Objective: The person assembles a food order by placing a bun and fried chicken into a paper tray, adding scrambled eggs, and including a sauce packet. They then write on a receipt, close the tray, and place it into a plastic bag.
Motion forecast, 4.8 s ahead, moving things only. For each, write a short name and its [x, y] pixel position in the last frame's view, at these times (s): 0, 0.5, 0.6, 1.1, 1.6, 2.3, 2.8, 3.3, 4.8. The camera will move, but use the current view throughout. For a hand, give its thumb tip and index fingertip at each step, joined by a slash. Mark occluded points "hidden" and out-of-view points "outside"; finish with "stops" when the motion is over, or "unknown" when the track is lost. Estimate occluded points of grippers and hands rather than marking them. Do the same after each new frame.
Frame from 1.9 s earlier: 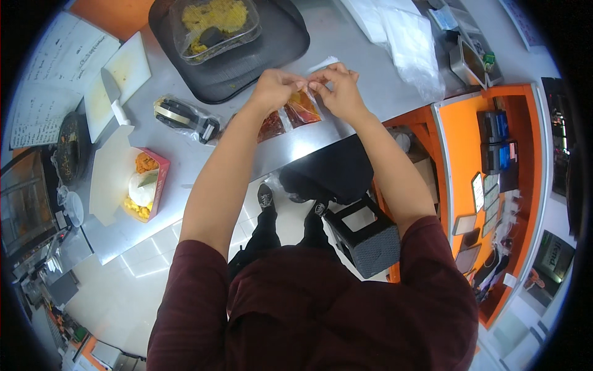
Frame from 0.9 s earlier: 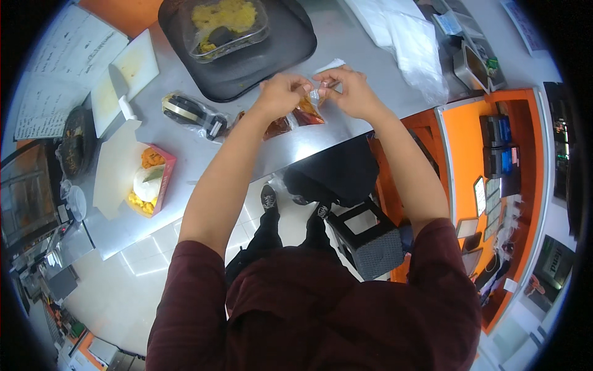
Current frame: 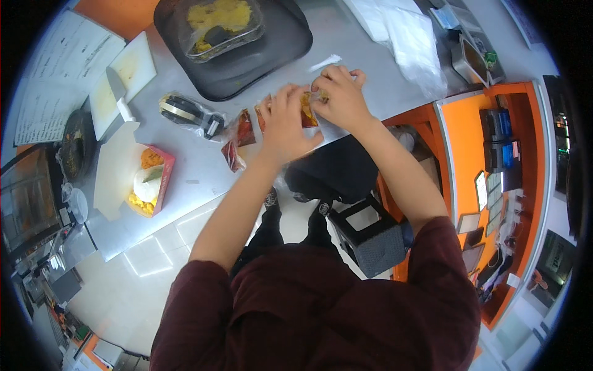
orange-red sauce packet: [309, 109] [325, 123] [322, 122] [315, 113] [331, 115] [328, 104] [323, 108] [329, 103] [384, 231]
strip of red sauce packets: [248, 130] [237, 142] [229, 147] [264, 135] [265, 135] [266, 136] [261, 136] [261, 135] outside
left hand: [314, 119]/[307, 91] [307, 103]/[306, 103] [306, 99]/[304, 101] [309, 97]/[305, 99] [312, 107]/[308, 106] [308, 104]/[306, 107] [306, 101]/[302, 106] [301, 97]/[302, 99] unknown
right hand: [319, 100]/[319, 92] [324, 113]/[321, 112] [321, 111]/[319, 110] [308, 116]/[323, 97] [323, 106]/[321, 105] [314, 105]/[315, 101] [312, 109]/[313, 99] [316, 100]/[317, 101] [407, 236]/[402, 233]

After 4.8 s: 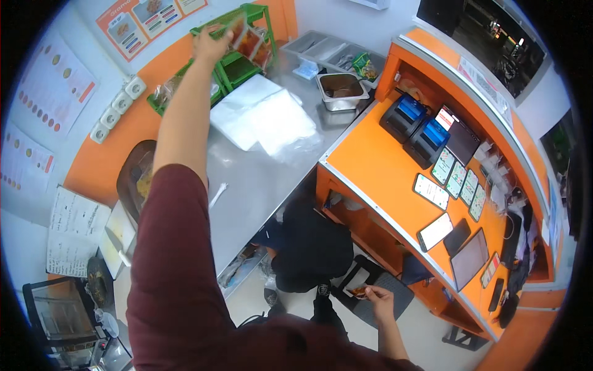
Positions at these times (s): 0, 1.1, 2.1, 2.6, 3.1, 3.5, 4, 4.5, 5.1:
orange-red sauce packet: [359, 292] [167, 311] [135, 300] stops
strip of red sauce packets: [250, 43] [267, 79] stops
paper meal box with lid: [152, 294] [152, 294] [164, 285] [169, 286] [166, 287] [163, 285] [147, 287] [130, 293] [130, 293]
white paper receipt: hidden hidden hidden hidden hidden [60, 345] [65, 346] [110, 326] [166, 324]
left hand: [229, 34]/[210, 26] [166, 334]/[153, 328] [153, 307]/[143, 303] [101, 331]/[98, 332] unknown
right hand: [367, 289]/[364, 288] [173, 297]/[172, 296] [162, 284]/[156, 282] [192, 283]/[190, 275] [184, 294]/[181, 278] [177, 293]/[177, 279] [160, 298]/[162, 286] [144, 313]/[142, 303] [161, 315]/[157, 310]

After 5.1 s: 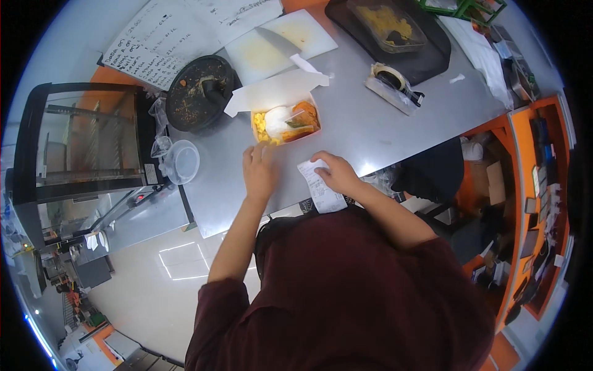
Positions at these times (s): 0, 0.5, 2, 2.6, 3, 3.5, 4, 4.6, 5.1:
paper meal box with lid: [285, 122] [288, 119] [297, 125] stops
white paper receipt: [322, 185] [306, 183] [334, 164] [333, 166] [339, 174] hidden hidden hidden hidden
left hand: [280, 159]/[276, 149] [278, 144]/[276, 144] [302, 153]/[301, 151] [319, 183]/[322, 176] [342, 180]/[344, 158] [329, 187]/[327, 166] [330, 194]/[323, 176] stops
right hand: [316, 170]/[315, 160] [309, 192]/[301, 178] [331, 161]/[330, 142] [404, 147]/[404, 147] [467, 104]/[465, 106] [449, 13]/[451, 7] [444, 7]/outside [445, 7]/outside [440, 6]/outside

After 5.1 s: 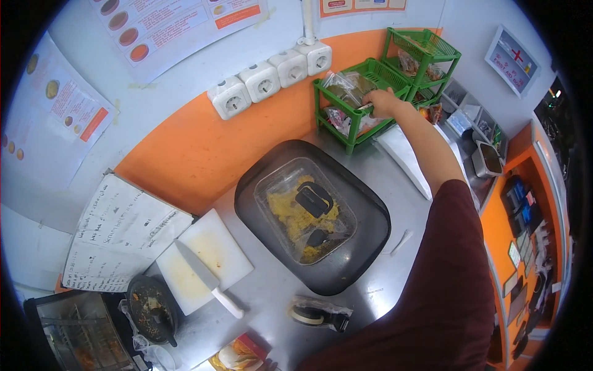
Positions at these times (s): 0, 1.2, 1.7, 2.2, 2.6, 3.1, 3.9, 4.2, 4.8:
blue ballpoint pen: hidden hidden hidden [394, 134] [372, 283] outside outside outside outside
left hand: outside/[276, 364] outside/[272, 368] outside/[273, 366] [278, 370]/[268, 359] [267, 364]/[260, 354] outside outside outside outside
right hand: [375, 118]/[366, 108] [356, 147]/[349, 134] [372, 138]/[364, 128] [397, 132]/[397, 123] [372, 282]/[367, 267] outside outside outside outside

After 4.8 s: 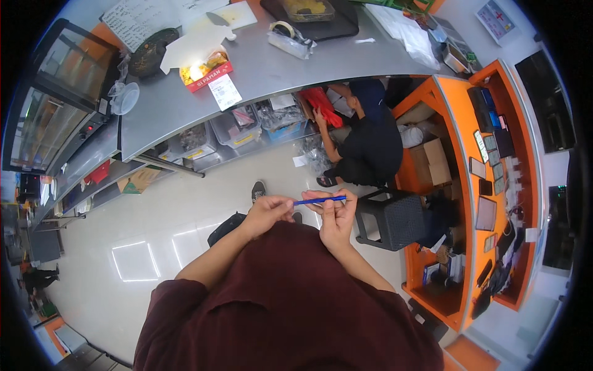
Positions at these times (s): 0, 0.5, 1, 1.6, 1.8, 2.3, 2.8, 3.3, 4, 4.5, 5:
blue ballpoint pen: [321, 200] [345, 209] [428, 214] [378, 183] [356, 162] [326, 119] [295, 81] [246, 81] stops
left hand: [290, 202]/[296, 205] [325, 200]/[332, 197] outside [339, 327]/[352, 329] [295, 207]/[307, 199] [188, 62]/[177, 47] [173, 69]/[162, 57] [218, 106]/[219, 95] stops
right hand: [328, 200]/[333, 193] [347, 208]/[355, 205] [452, 215]/[449, 205] [399, 166]/[395, 156] [367, 142]/[370, 125] [317, 82]/[321, 78] [289, 80]/[287, 86] [238, 97]/[241, 94] stops

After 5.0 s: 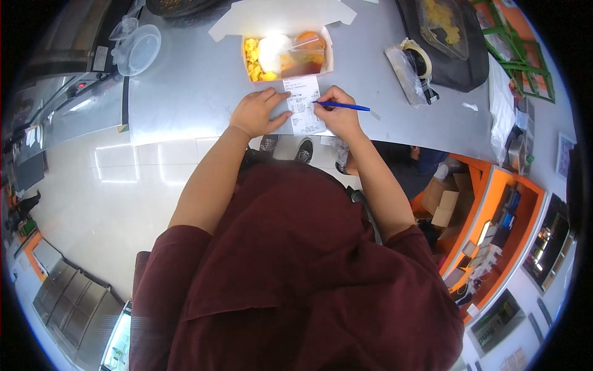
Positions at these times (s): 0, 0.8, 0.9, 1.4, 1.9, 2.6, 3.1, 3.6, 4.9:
blue ballpoint pen: [342, 106] [343, 103] [343, 103] [343, 102] [365, 91] [384, 85] stops
left hand: [287, 113]/[288, 96] [288, 112]/[289, 94] [288, 111]/[289, 94] [289, 111]/[289, 94] [287, 112]/[287, 95] [269, 45]/[256, 21] [276, 73]/[255, 55] [257, 49]/[240, 51] [267, 81]/[270, 56]
right hand: [315, 106]/[322, 103] [317, 109]/[322, 104] [318, 109]/[322, 104] [317, 110]/[322, 104] [338, 94]/[341, 89] [318, 36]/[337, 32] [317, 53]/[330, 42] [318, 50]/[325, 44] [318, 76]/[314, 52]

